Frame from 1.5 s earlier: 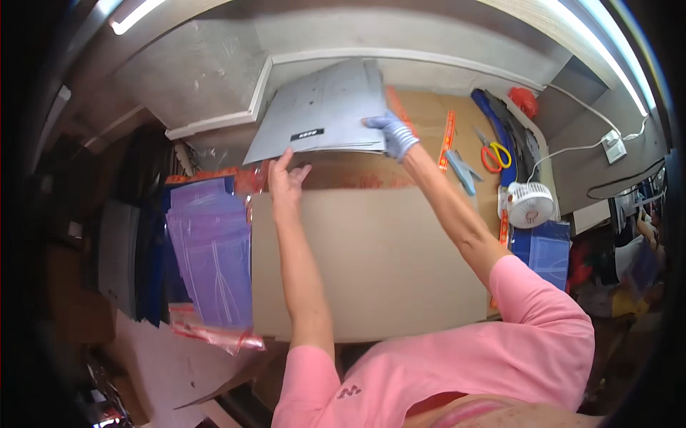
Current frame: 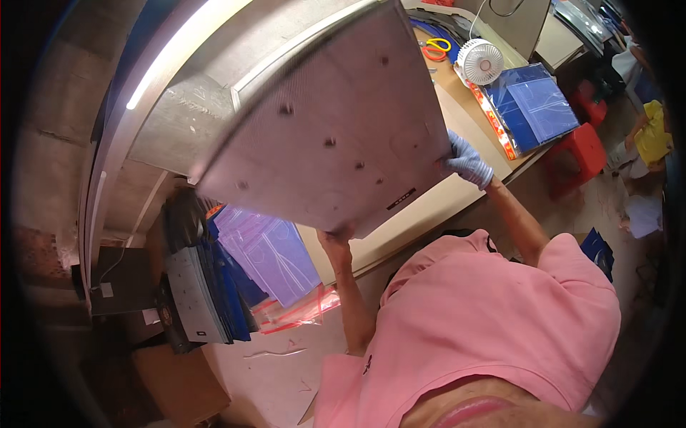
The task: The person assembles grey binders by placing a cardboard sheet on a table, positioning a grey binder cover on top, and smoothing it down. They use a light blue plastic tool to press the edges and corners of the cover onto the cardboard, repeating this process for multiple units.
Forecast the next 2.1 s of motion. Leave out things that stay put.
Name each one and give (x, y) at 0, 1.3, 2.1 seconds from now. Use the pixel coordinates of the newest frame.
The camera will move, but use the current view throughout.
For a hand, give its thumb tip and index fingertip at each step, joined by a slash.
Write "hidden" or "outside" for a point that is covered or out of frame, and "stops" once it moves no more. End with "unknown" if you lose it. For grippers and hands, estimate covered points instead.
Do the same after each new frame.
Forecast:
stack of grey binder covers: (338, 128) (370, 163) (383, 172)
right hand: (441, 168)/(429, 140) (459, 160)/(460, 115) (473, 181)/(480, 139)

